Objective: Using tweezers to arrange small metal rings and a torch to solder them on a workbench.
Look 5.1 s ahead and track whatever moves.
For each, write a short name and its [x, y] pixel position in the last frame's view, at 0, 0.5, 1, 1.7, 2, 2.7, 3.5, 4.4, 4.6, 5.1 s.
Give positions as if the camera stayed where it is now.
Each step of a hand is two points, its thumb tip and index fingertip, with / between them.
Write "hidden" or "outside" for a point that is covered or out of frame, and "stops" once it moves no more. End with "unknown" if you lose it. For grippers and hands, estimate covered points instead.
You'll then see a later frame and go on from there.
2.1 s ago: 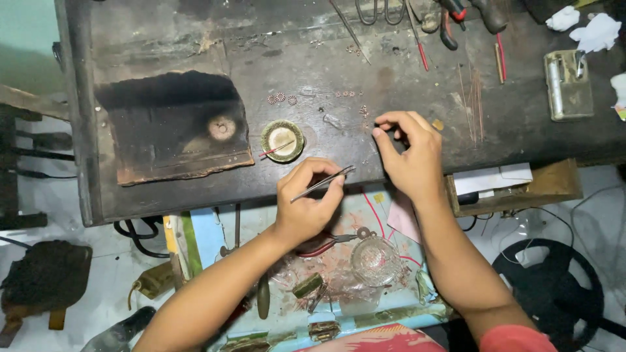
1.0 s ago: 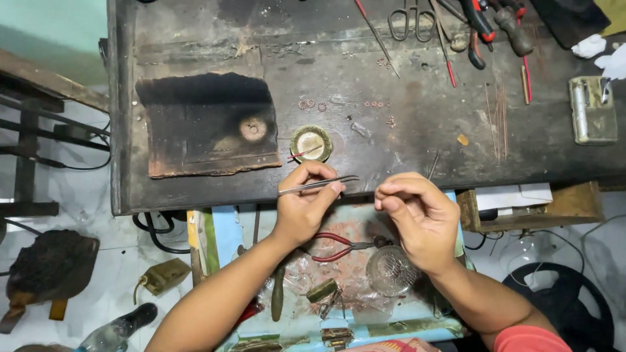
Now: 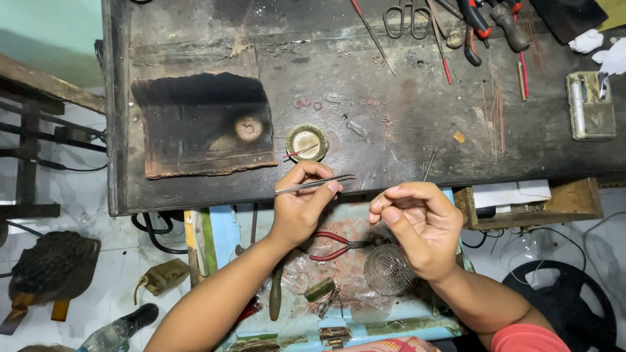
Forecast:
metal tweezers: [314, 184] [299, 226] [318, 248] [318, 243] [316, 241] [315, 237] [333, 204] [367, 183] stops
left hand: [334, 182]/[329, 179] [332, 216]/[320, 212] [344, 241]/[340, 236] [342, 237]/[338, 232] [341, 234]/[338, 231] [340, 237]/[333, 229] [356, 195]/[349, 196] [383, 178]/[383, 178] stops
right hand: [386, 211]/[390, 193] [383, 210]/[381, 203] [379, 216]/[380, 203] [377, 217]/[378, 211] [380, 217]/[382, 211] [379, 218]/[392, 209] [471, 147]/[469, 143] [477, 145]/[467, 139] stops

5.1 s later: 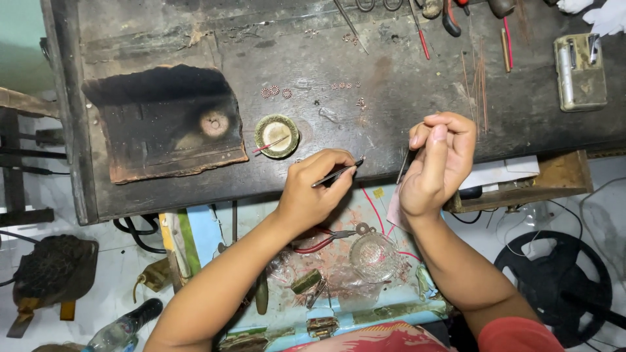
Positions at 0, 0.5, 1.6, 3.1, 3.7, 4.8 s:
metal tweezers: [337, 173] [338, 173] [293, 177] [265, 239] [262, 235] [265, 230]
small copper ring: hidden hidden [360, 104] [327, 210] stops
left hand: [354, 167]/[352, 167] [354, 168]/[352, 167] [314, 172]/[306, 171] [295, 232]/[286, 230] [291, 228]/[282, 226] [293, 225]/[287, 224]
right hand: [443, 127]/[433, 120] [436, 123]/[426, 117] [367, 108]/[368, 109] [343, 204]/[349, 192] [337, 204]/[342, 202] [340, 208]/[349, 199]

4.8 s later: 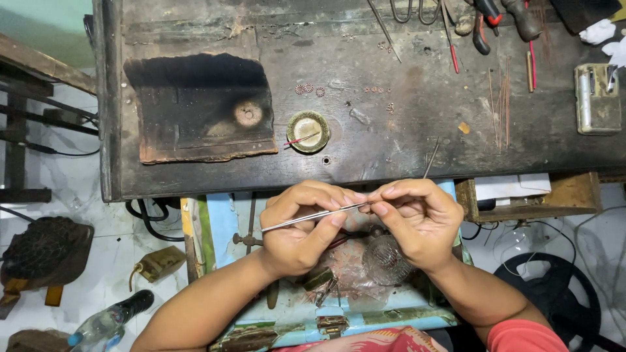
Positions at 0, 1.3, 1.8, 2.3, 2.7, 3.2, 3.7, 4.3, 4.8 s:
metal tweezers: [314, 216] [376, 180] [377, 179] [376, 179] [375, 179] [376, 180] [350, 182] [322, 177] [321, 176]
left hand: [343, 213]/[335, 212] [387, 168]/[387, 171] [387, 169]/[387, 170] [386, 168]/[387, 170] [386, 168]/[386, 171] [386, 169]/[386, 170] [368, 172]/[366, 172] [343, 172]/[337, 172] [344, 171]/[337, 171]
right hand: [377, 204]/[387, 196] [478, 130]/[472, 119] [478, 129]/[470, 119] [474, 127]/[465, 117] [470, 125]/[460, 117] [437, 122]/[441, 115] [411, 121]/[413, 114] [400, 105]/[393, 99] [405, 98]/[402, 97]

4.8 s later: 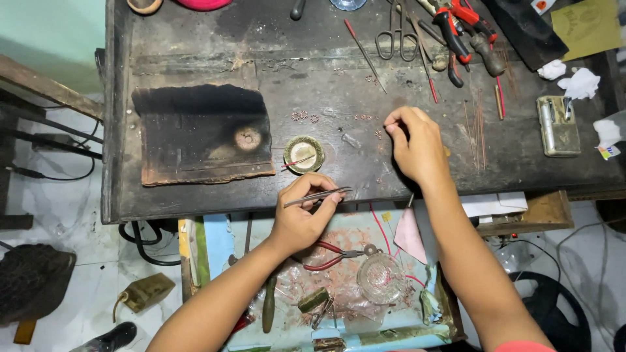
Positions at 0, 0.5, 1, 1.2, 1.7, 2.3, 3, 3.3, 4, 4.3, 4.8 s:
metal tweezers: [317, 197] [316, 195] [315, 195] [315, 195] [315, 195] [303, 238] [310, 243] [311, 242] [309, 225] [342, 206] [362, 201]
small copper ring: hidden hidden hidden hidden hidden hidden [358, 225] [359, 225] [372, 201] [376, 193] [383, 181]
left hand: [338, 191]/[332, 192] [334, 190]/[330, 190] [334, 191]/[330, 190] [334, 191]/[330, 190] [333, 191]/[329, 190] [327, 229]/[321, 225] [334, 237]/[333, 233] [335, 236]/[334, 232] [335, 219]/[327, 222] [360, 191]/[351, 205] [369, 189]/[366, 201]
right hand: [391, 125]/[389, 125] [374, 190]/[366, 192] [377, 214]/[373, 207] [378, 216]/[379, 199] [379, 216]/[381, 201] [375, 221]/[373, 215] [369, 225]/[369, 219] [368, 226]/[370, 216] [384, 205]/[384, 190] [404, 168]/[410, 160] [391, 185]/[395, 169]

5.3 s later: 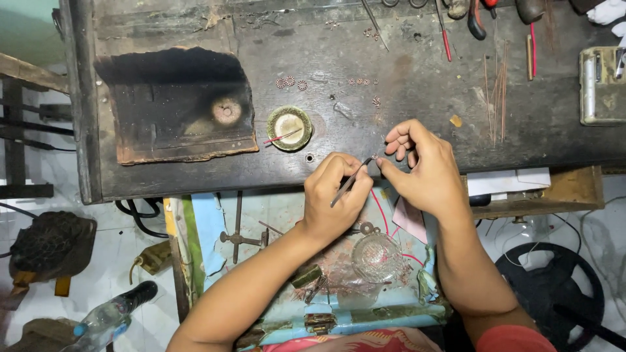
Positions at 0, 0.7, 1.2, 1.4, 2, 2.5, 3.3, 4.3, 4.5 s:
metal tweezers: [350, 182] [356, 184] [364, 183] [365, 182] [356, 189] [353, 193] [363, 183] stops
left hand: [359, 166]/[353, 181] [364, 167]/[357, 180] [369, 168]/[363, 179] [370, 168]/[364, 180] [364, 174]/[359, 181] [343, 215]/[351, 207] [355, 200]/[366, 197] [358, 195]/[367, 194] [357, 195]/[367, 195]
right hand: [385, 162]/[390, 143] [385, 161]/[390, 143] [385, 158]/[390, 143] [385, 156]/[391, 143] [381, 155]/[391, 142] [388, 152]/[395, 140] [397, 148]/[400, 138] [412, 131]/[406, 124] [407, 133]/[402, 129]

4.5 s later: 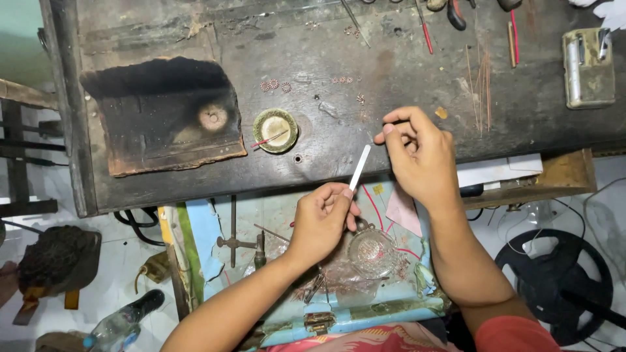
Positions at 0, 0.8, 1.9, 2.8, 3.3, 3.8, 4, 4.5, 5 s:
metal tweezers: [356, 178] [355, 179] [350, 184] [350, 186] [351, 182] [355, 179] [353, 180] [344, 194] [352, 181]
left hand: [348, 192]/[358, 192] [345, 194]/[356, 193] [340, 199]/[352, 200] [341, 202]/[352, 203] [342, 195]/[353, 196] [347, 193]/[357, 194] [343, 196]/[355, 195] [333, 208]/[344, 207] [343, 194]/[353, 194]

